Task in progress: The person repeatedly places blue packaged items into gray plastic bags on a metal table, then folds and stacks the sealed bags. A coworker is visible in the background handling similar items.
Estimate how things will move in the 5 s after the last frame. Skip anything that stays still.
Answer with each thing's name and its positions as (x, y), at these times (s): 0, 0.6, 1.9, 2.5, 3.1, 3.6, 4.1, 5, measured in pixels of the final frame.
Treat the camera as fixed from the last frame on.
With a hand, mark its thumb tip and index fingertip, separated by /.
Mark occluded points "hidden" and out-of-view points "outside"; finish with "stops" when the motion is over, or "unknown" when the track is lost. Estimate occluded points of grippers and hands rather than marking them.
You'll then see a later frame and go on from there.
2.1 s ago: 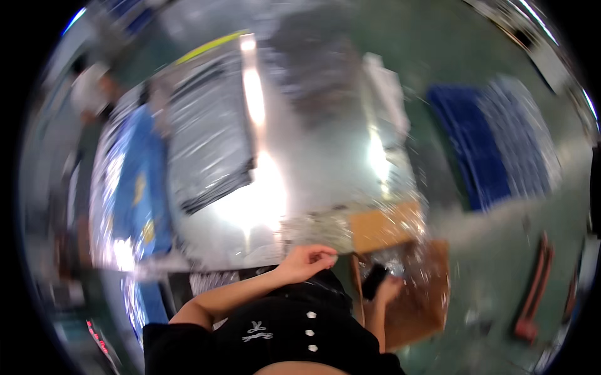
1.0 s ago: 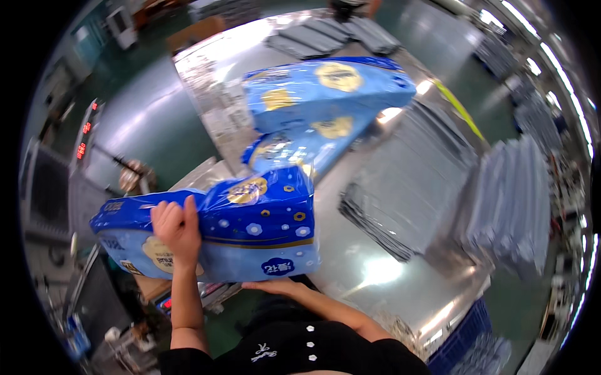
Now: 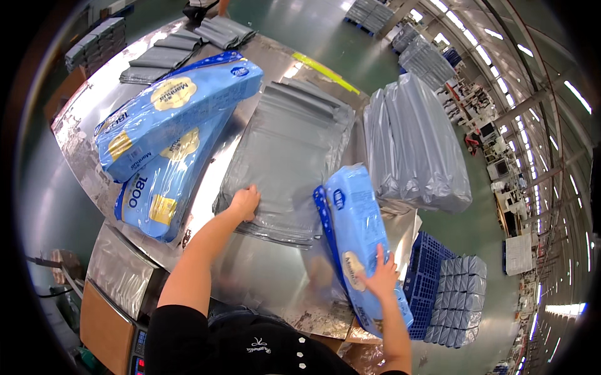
blue tissue pack: (362, 248) (300, 276) (272, 224) hidden hidden hidden hidden hidden
gray plastic mailer bag: (286, 167) (291, 157) (283, 148) (275, 216) (295, 195) (289, 196) (292, 197) (297, 183)
left hand: (250, 209)/(251, 199) (265, 178)/(255, 177) (238, 190)/(238, 186) (228, 307)/(235, 300) (241, 287)/(237, 291) (236, 284)/(239, 285) (222, 285)/(220, 275) (243, 265)/(242, 256)
right hand: (358, 277)/(381, 246) (349, 286)/(330, 270) (310, 202)/(309, 202) (295, 318)/(291, 308) (281, 282)/(281, 280) (240, 282)/(239, 278) (376, 341)/(378, 341) (297, 268)/(296, 264)

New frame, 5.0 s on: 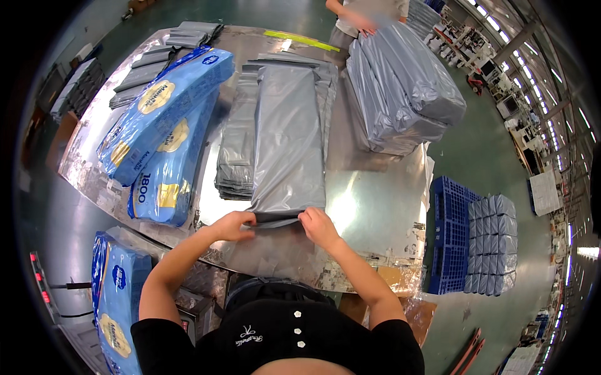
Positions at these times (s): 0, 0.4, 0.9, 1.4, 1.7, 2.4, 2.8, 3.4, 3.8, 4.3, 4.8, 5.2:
gray plastic mailer bag: (288, 142) (287, 143) (286, 139) (329, 117) (425, 46) (408, 43) (408, 43) (408, 43) (408, 43) (408, 43) (408, 43) hidden
blue tissue pack: (120, 305) (120, 305) (120, 305) (120, 305) (120, 305) (117, 316) (118, 284) (345, 152) (363, 202) (289, 218) (286, 160) (280, 158)
gray plastic mailer bag: hidden hidden hidden hidden (261, 128) (261, 128) (261, 128) (261, 128) (277, 123) (272, 112) (264, 73) (265, 83)
left hand: (252, 231)/(249, 224) (244, 213)/(239, 212) (244, 197)/(245, 196) (304, 160)/(299, 135) (425, 98)/(405, 61) (94, 284)/(93, 294) (86, 291)/(93, 311) (262, 153)/(265, 154) (251, 159)/(253, 155) (248, 132)/(243, 129) (238, 106)/(238, 105) (239, 107)/(237, 108)
right hand: (304, 224)/(302, 220) (326, 229)/(331, 216) (322, 194)/(316, 193) (384, 169)/(374, 156) (490, 126)/(477, 113) (283, 189)/(281, 183) (178, 319)/(171, 304) (383, 178)/(403, 117) (374, 235)/(380, 197) (320, 203)/(310, 196) (310, 153)/(312, 147) (301, 112)/(302, 109)

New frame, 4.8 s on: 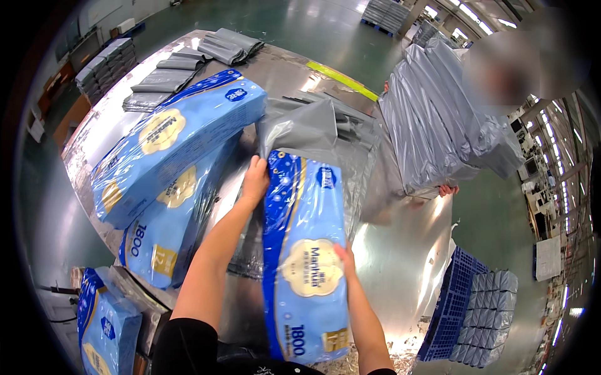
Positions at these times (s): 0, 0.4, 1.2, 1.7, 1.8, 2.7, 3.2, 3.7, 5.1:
gray plastic mailer bag: (302, 131) (300, 140) (299, 258) (299, 241) (304, 239) (298, 242) (297, 242) (301, 235) (313, 208)
left hand: (263, 170)/(262, 169) (264, 170)/(261, 171) (242, 335)/(248, 324) (245, 312)/(241, 310) (245, 317)/(242, 314) (239, 325)/(245, 325) (225, 328)/(225, 328) (271, 311)/(279, 306) (251, 261)/(254, 255)
right hand: (334, 247)/(337, 236) (334, 188)/(336, 184) (317, 350)/(322, 345) (292, 339)/(296, 336) (279, 323)/(282, 317) (252, 327)/(253, 324) outside/(336, 374) (283, 342)/(282, 334) (337, 280)/(334, 274)

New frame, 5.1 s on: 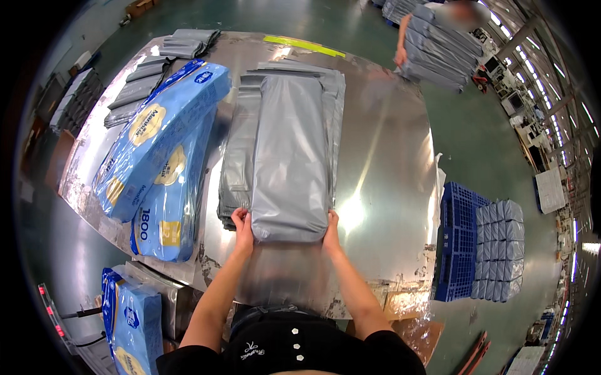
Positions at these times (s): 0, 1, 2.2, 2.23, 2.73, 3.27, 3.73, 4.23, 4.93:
gray plastic mailer bag: (292, 159) (423, 179) stops
blue tissue pack: (131, 328) (138, 341) (360, 242) (362, 244) (330, 252) (328, 235) (295, 210) (295, 210) hidden
gray plastic mailer bag: hidden (285, 148) (285, 148) (285, 148) (288, 135) (280, 130) (285, 111) (285, 155) (289, 190)
left hand: (245, 216)/(247, 211) (104, 317)/(102, 322) (290, 204)/(287, 199) (282, 201)/(279, 194) (268, 158)/(259, 157) (249, 160)/(248, 157) (259, 146)/(254, 145) (254, 234)/(250, 234) (256, 288)/(252, 293)
right hand: (328, 215)/(324, 212) (230, 302)/(226, 292) (375, 259)/(403, 220) (370, 266)/(396, 227) (382, 265)/(371, 247) (357, 209)/(347, 203) (323, 139)/(327, 135) (334, 234)/(328, 231) (342, 279)/(347, 275)

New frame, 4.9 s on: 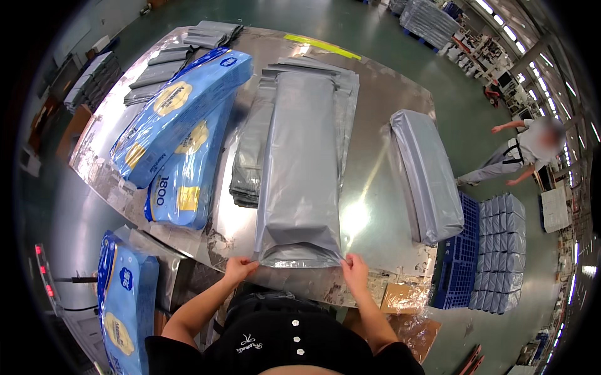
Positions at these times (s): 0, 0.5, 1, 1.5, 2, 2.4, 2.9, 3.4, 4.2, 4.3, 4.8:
gray plastic mailer bag: (300, 171) (292, 169) (295, 167) (298, 169) (300, 161) (298, 149) (302, 149) (365, 156) (442, 171) (441, 169) (448, 167)
blue tissue pack: (127, 305) (127, 305) (127, 305) (127, 305) (127, 305) (127, 305) (127, 305) (127, 305) (127, 305) (127, 305) (143, 284)
left hand: (258, 263)/(254, 268) (252, 256)/(253, 260) (250, 254)/(256, 255) (243, 241)/(250, 231) (262, 242)/(265, 230) (250, 213)/(245, 213) (250, 199)/(252, 200) (350, 202)/(336, 171) (323, 209)/(314, 197) (253, 190)/(246, 183) (117, 264)/(115, 281)
right hand: (343, 261)/(348, 258) (253, 252)/(253, 247) (256, 254)/(257, 252) (442, 300)/(444, 300) (308, 260)/(308, 253) (317, 228)/(318, 213) (329, 207)/(328, 205) (407, 214)/(404, 200) (477, 217)/(487, 221) (471, 196)/(482, 194) (199, 291)/(198, 275)

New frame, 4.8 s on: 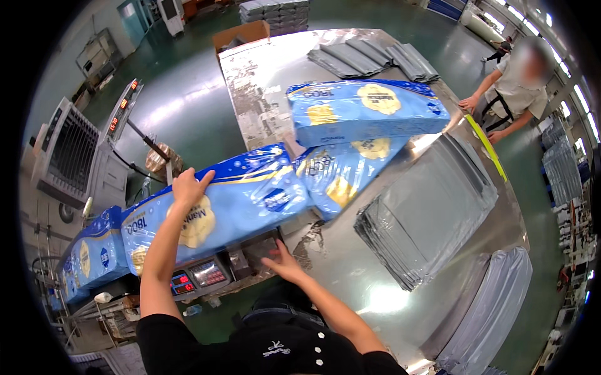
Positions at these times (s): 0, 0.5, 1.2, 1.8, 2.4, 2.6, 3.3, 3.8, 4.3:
blue tissue pack: (218, 208) (434, 190) (415, 351) (386, 299) (396, 251) stops
gray plastic mailer bag: (427, 214) (430, 214) (433, 215) (443, 207) (454, 174) (452, 175) (456, 174) (459, 178) (448, 183)
left hand: (211, 173)/(194, 181) (262, 166)/(251, 194) (401, 226)/(408, 221) (411, 196)/(414, 192) (435, 178)/(432, 175) (435, 176)/(432, 174) (432, 175)/(432, 172) (438, 182)/(442, 177) (415, 188)/(413, 183)
right hand: (264, 260)/(272, 245) (364, 291)/(397, 261) (423, 364)/(452, 351) (420, 306)/(412, 290) (462, 235)/(469, 232) (460, 220)/(462, 219) (477, 210)/(481, 209) (474, 219)/(476, 214) (456, 227)/(455, 225)

